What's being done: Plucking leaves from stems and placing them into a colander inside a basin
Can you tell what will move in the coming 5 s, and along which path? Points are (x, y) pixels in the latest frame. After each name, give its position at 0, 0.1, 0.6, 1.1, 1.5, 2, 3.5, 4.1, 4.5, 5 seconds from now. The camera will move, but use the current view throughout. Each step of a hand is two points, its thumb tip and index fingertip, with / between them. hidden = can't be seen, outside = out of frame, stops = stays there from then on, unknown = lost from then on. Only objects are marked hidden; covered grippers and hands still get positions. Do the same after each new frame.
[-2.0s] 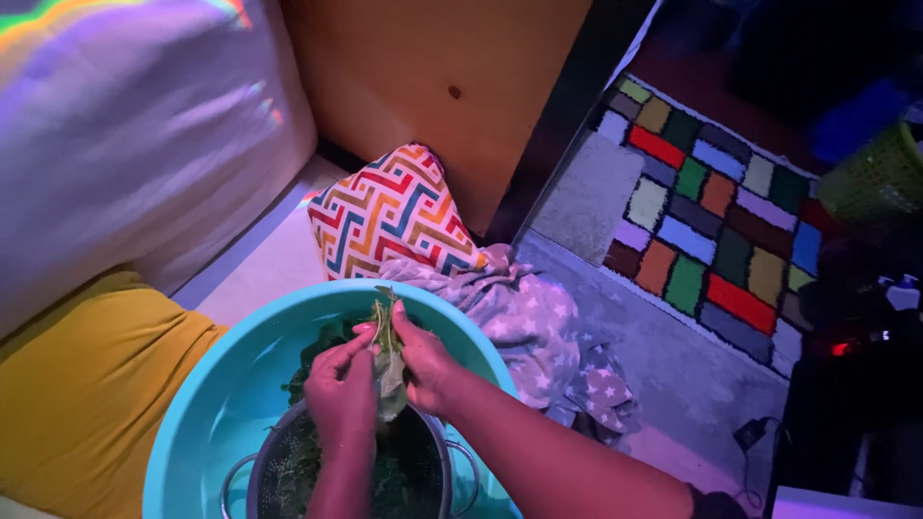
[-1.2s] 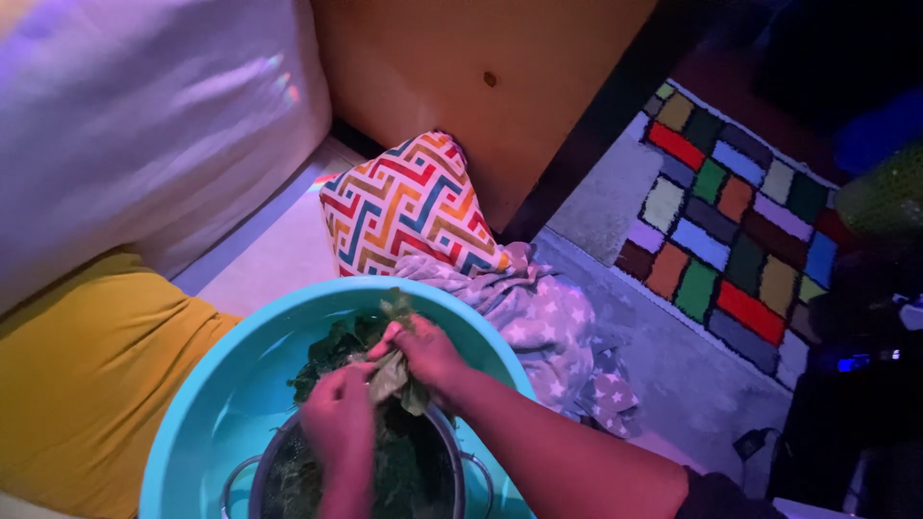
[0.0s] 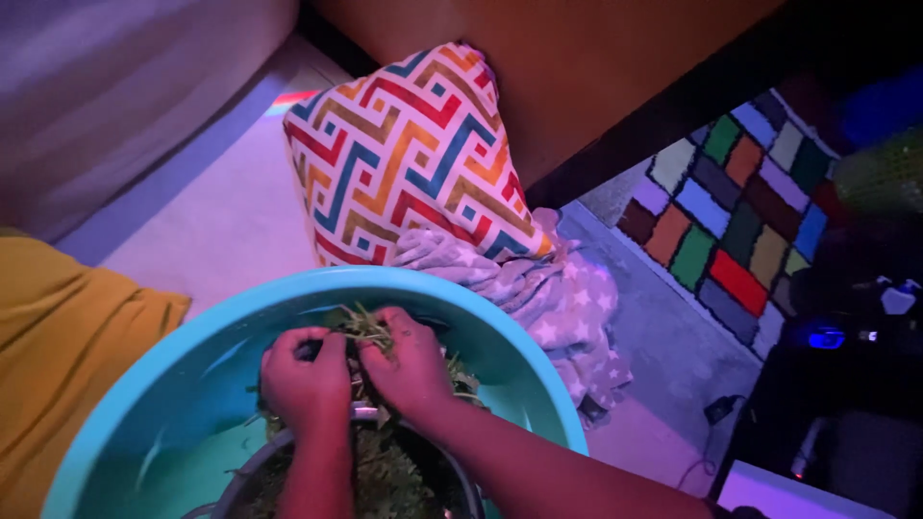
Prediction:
bunch of leafy green stems: (369, 334) (370, 338) (395, 366) (406, 396) (431, 385) (416, 372) (433, 424) (411, 410) (398, 403) (397, 352)
left hand: (332, 337)/(319, 337) (314, 345)/(306, 348) (300, 365)/(290, 347) (283, 369)/(289, 356) (298, 393)/(279, 370) (327, 392)/(299, 372) (293, 370)/(289, 367) (390, 394)/(371, 386) (381, 387)/(370, 363) (389, 397)/(376, 378)
right hand: (361, 340)/(372, 325) (352, 355)/(373, 332) (366, 373)/(366, 343) (362, 421)/(348, 380) (404, 363)/(403, 352) (387, 380)/(409, 332) (394, 401)/(389, 379) (408, 342)/(387, 375) (420, 327)/(367, 357) (386, 299)/(367, 324)

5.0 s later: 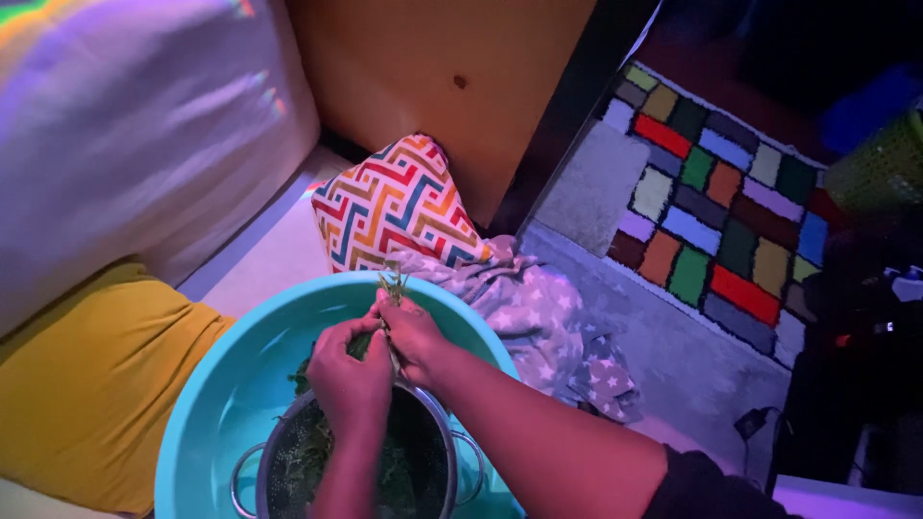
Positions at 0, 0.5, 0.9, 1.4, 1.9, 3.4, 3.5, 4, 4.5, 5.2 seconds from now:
bunch of leafy green stems: (389, 317) (395, 338) (400, 331) (404, 325) (414, 337) (410, 331) (403, 334) (379, 331) (380, 333) (412, 348)
left hand: (380, 334)/(371, 322) (355, 349)/(354, 329) (380, 346)/(370, 327) (382, 334)/(378, 322) (371, 306)/(354, 287) (332, 344)/(343, 339) (343, 344)/(341, 334) (364, 353)/(364, 345) (357, 341)/(348, 318) (371, 333)/(364, 327)
right hand: (384, 291)/(373, 310) (378, 316)/(382, 314) (400, 340)/(397, 325) (396, 337)/(398, 320) (387, 331)/(386, 317) (403, 302)/(398, 311) (391, 312)/(392, 319) (378, 346)/(372, 337) (375, 349)/(378, 334) (391, 336)/(387, 334)

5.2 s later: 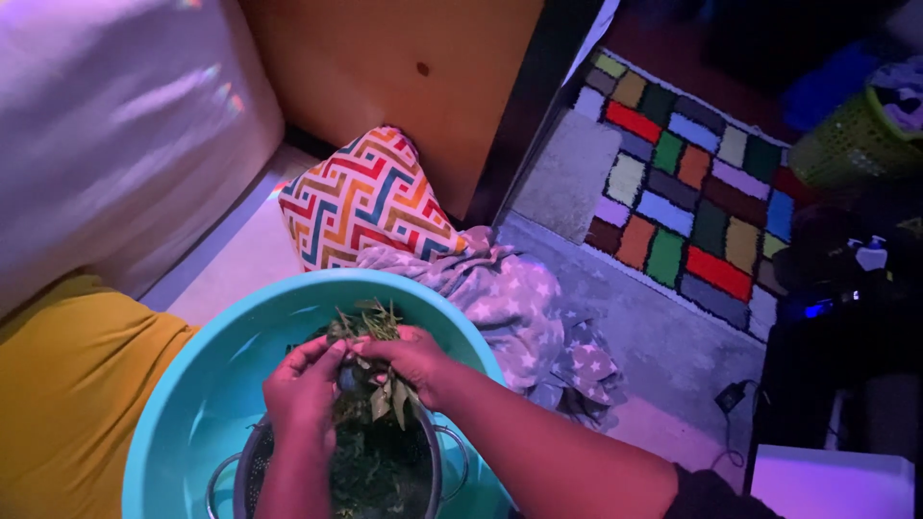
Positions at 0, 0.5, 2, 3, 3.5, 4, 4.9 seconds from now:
bunch of leafy green stems: (382, 358) (389, 357) (368, 337) (366, 336) (347, 333) (355, 322) (390, 339)
left hand: (337, 344)/(331, 338) (313, 325)/(321, 334) (351, 329)/(345, 325) (318, 366)/(315, 355) (351, 361)/(334, 346) (335, 349)/(317, 331) (341, 340)/(301, 320)
right hand: (359, 347)/(355, 345) (364, 341)/(370, 332) (357, 303)/(349, 321) (352, 319)/(354, 326) (346, 355)/(347, 338) (345, 339)/(351, 317) (374, 330)/(376, 336)

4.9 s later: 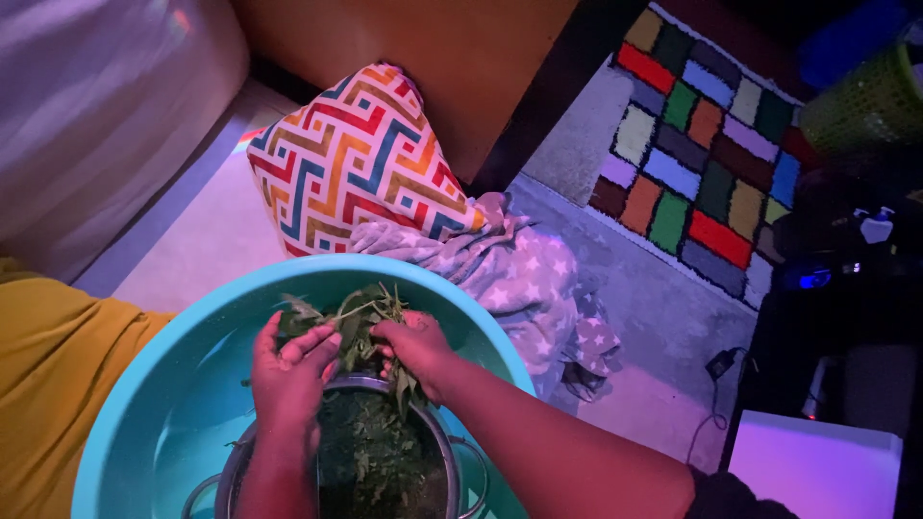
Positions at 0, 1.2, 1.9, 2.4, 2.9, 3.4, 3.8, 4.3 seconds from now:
bunch of leafy green stems: (392, 339) (386, 333) (405, 343) (408, 349) (411, 333) (390, 353) (385, 344) (388, 334)
left hand: (334, 342)/(283, 314) (299, 334)/(258, 295) (338, 335)/(308, 295) (371, 333)/(360, 319) (318, 326)/(313, 326) (347, 347)/(348, 322) (365, 346)/(357, 336) (344, 337)/(338, 313)
right hand: (373, 329)/(375, 336) (353, 322)/(362, 317) (376, 320)/(382, 323) (381, 330)/(380, 329) (384, 305)/(384, 305) (357, 331)/(362, 331) (364, 318)/(354, 328) (371, 318)/(374, 329)

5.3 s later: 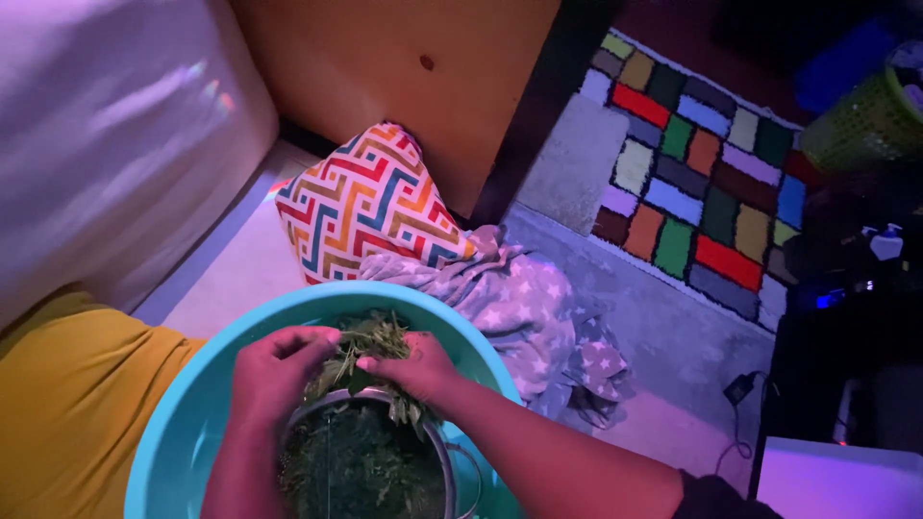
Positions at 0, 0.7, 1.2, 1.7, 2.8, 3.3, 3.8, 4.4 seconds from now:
bunch of leafy green stems: (389, 360) (395, 382) (394, 378) (389, 358) (381, 345) (391, 341) (387, 348) (389, 374)
left hand: (331, 342)/(332, 340) (340, 362)/(347, 356) (373, 372)/(367, 353) (384, 375)/(375, 364) (364, 371)/(352, 355) (364, 361)/(357, 356) (326, 335)/(322, 329) (360, 377)/(350, 354)
right hand: (361, 364)/(364, 348) (367, 382)/(366, 376) (398, 325)/(362, 350) (378, 344)/(366, 357) (374, 360)/(366, 348) (381, 357)/(378, 346) (360, 333)/(365, 327) (361, 382)/(350, 359)

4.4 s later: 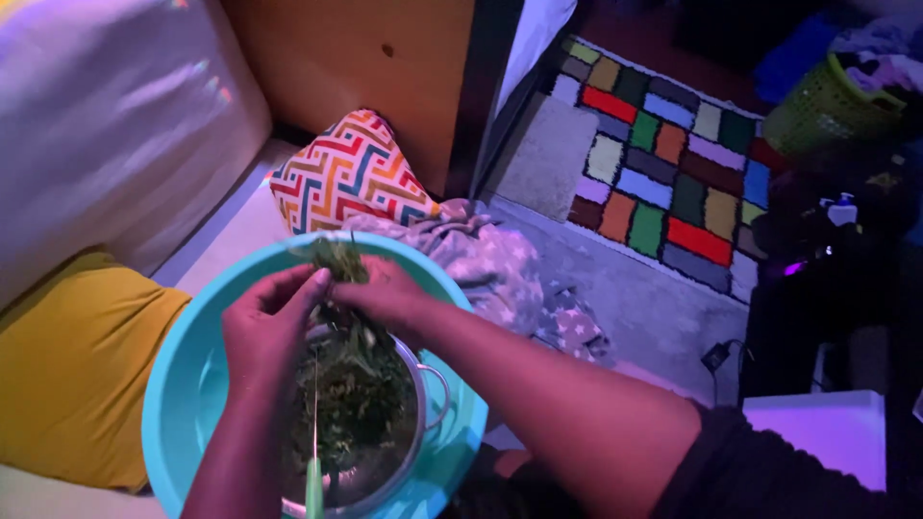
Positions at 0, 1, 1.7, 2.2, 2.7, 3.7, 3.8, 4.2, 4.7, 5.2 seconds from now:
bunch of leafy green stems: (346, 285) (385, 329) (323, 302) (319, 303) (362, 308) (396, 312) (395, 312) (396, 312) (396, 315) (384, 314)
pile of loose leafy greens: hidden hidden hidden hidden hidden (339, 325) (330, 325) (302, 325) (319, 321) (313, 349)
left hand: (319, 280)/(312, 268) (367, 377)/(346, 351) (321, 360)/(303, 375) (289, 318)/(286, 314) (333, 323)/(334, 308) (325, 340)/(311, 326) (318, 345)/(307, 331) (277, 334)/(261, 322) (393, 336)/(340, 297) (336, 333)/(331, 337)
right hand: (322, 289)/(316, 279) (333, 311)/(322, 332) (286, 293)/(270, 314) (301, 268)/(298, 289) (345, 298)/(353, 302) (383, 311)/(385, 310) (382, 311)/(387, 313) (384, 309)/(386, 301) (383, 312)/(384, 304) (373, 314)/(383, 318)

